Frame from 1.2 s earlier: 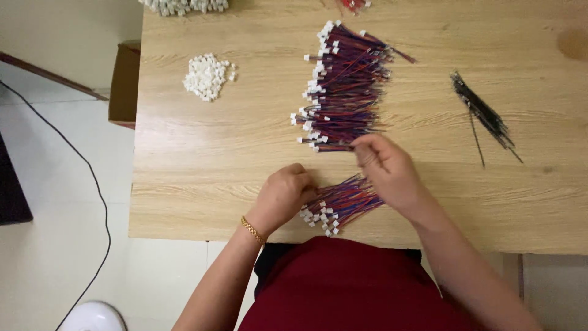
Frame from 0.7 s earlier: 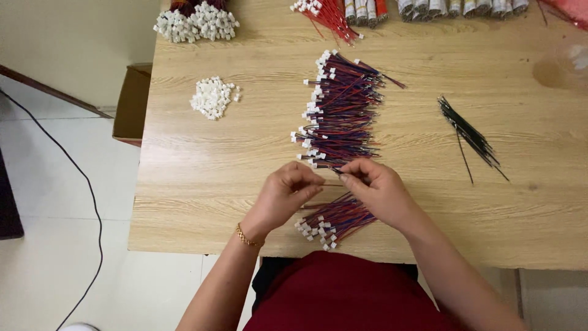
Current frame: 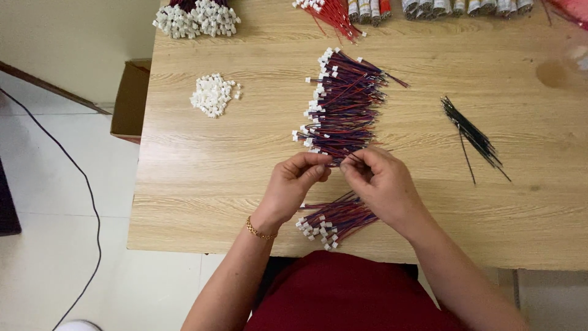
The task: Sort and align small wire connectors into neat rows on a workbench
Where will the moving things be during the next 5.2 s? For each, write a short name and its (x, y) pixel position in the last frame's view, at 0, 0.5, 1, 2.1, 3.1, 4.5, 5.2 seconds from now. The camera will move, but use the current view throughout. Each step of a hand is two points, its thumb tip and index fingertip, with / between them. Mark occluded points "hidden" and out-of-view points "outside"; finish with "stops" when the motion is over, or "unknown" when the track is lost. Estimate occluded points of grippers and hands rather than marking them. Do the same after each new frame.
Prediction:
red and blue wire pair with white connector: hidden hidden hidden (302, 188) (328, 166) (337, 168) (336, 167)
small bunch of black wires: (355, 161) (350, 162) (353, 164) (391, 137) (341, 170) (352, 160) (345, 160)
left hand: (323, 168)/(328, 159) (324, 169)/(324, 153) (324, 172)/(325, 154) (306, 201)/(304, 182) (319, 176)/(322, 166) (320, 169)/(322, 155) (322, 167)/(325, 155)
right hand: (344, 166)/(347, 162) (341, 166)/(344, 163) (340, 169)/(344, 168) (389, 144)/(382, 144) (338, 174)/(337, 170) (339, 165)/(342, 164) (336, 166)/(338, 167)

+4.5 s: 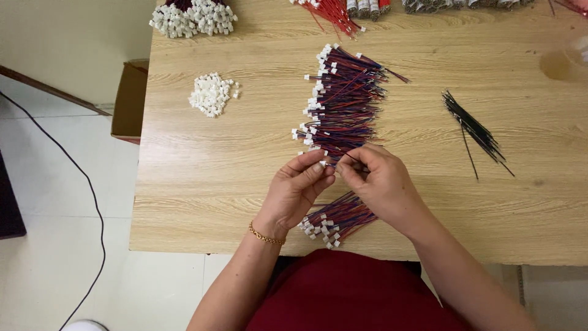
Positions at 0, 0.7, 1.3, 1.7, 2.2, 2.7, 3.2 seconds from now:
red and blue wire pair with white connector: (338, 166) (337, 165) (332, 165) (339, 124) hidden hidden hidden
red and blue wire pair with white connector: (319, 205) (319, 205) (319, 205) (310, 205) (313, 170) (333, 158) (331, 161)
small bunch of black wires: (353, 159) (346, 159) (343, 160) (346, 126) (346, 163) (350, 158) (349, 159)
left hand: (321, 168)/(323, 154) (323, 166)/(325, 154) (319, 167)/(321, 154) (299, 214)/(300, 194) (302, 177)/(303, 171) (317, 160)/(319, 149) (314, 162)/(317, 150)
right hand: (340, 164)/(343, 163) (336, 165)/(339, 166) (332, 163)/(333, 161) (338, 129)/(337, 125) (338, 167)/(335, 165) (336, 158)/(338, 157) (335, 159)/(337, 159)

